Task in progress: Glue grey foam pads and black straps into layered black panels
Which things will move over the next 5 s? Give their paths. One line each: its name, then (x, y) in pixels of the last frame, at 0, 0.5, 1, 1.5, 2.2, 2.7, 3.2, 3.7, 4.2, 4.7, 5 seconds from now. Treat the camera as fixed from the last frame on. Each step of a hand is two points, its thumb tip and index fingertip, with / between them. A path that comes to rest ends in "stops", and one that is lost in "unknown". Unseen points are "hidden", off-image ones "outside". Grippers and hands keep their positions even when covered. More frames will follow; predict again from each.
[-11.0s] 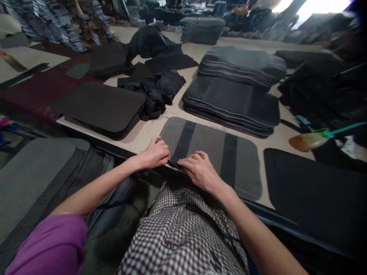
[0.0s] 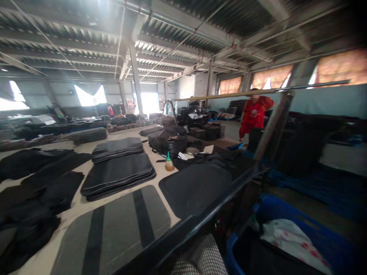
black fabric panel with printed backing: (195, 187) (195, 187) (195, 187) (195, 187) (194, 184) (193, 184) (188, 184) (190, 199) (181, 208) (136, 212) (121, 222)

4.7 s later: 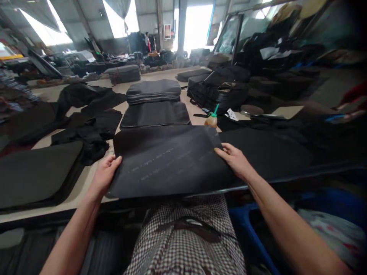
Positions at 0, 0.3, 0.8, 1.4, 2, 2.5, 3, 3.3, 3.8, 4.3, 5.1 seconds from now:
black fabric panel with printed backing: (169, 160) (155, 163) (156, 166) (158, 166) (155, 167) (155, 167) (153, 167) (152, 168) (152, 168) (152, 167) (151, 164)
left hand: (123, 157)/(123, 160) (114, 162)/(111, 164) (116, 165)/(111, 166) (117, 165)/(111, 166) (115, 165)/(110, 167) (115, 167)/(109, 169) (113, 166)/(110, 170) (113, 166)/(109, 169) (113, 167)/(109, 170) (113, 168)/(110, 170) (115, 160)/(110, 150)
right hand: (215, 150)/(215, 147) (191, 154)/(193, 149) (191, 154)/(193, 149) (192, 154)/(194, 149) (192, 154)/(193, 149) (191, 155)/(193, 151) (188, 156)/(192, 151) (187, 157)/(191, 152) (187, 156)/(191, 151) (187, 156)/(192, 152) (192, 152)/(186, 149)

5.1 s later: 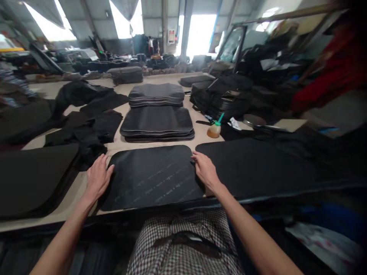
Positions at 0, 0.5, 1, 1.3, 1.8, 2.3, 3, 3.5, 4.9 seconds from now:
black fabric panel with printed backing: (152, 176) (154, 175) (154, 175) (154, 175) (154, 175) (153, 174) (155, 172) (156, 174) (159, 122)
plain dark grey foam pad: (32, 177) (32, 177) (32, 177) (32, 177) (32, 177) (32, 177) (32, 177) (32, 177) outside
left hand: (112, 166)/(107, 156) (130, 165)/(128, 153) (127, 173)/(120, 160) (145, 193)/(142, 174) (112, 188)/(106, 174) (126, 156)/(124, 150) (115, 155)/(114, 158) (113, 170)/(114, 168) (48, 171)/(51, 169)
right hand: (195, 162)/(189, 159) (162, 161)/(168, 148) (176, 162)/(186, 151) (160, 188)/(167, 169) (190, 175)/(192, 164) (186, 153)/(185, 145) (190, 153)/(192, 155) (196, 165)/(193, 164) (197, 183)/(193, 177)

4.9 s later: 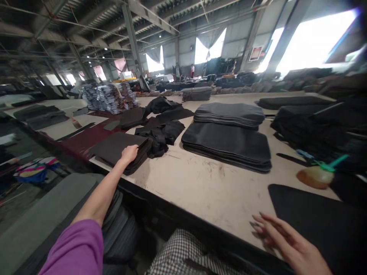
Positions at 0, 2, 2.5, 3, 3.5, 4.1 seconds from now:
plain dark grey foam pad: (118, 147) (274, 249) (269, 242) (271, 240) (281, 248) (283, 249)
left hand: (140, 149)/(141, 149) outside outside outside (267, 244)/(271, 230) (256, 233)/(259, 219)

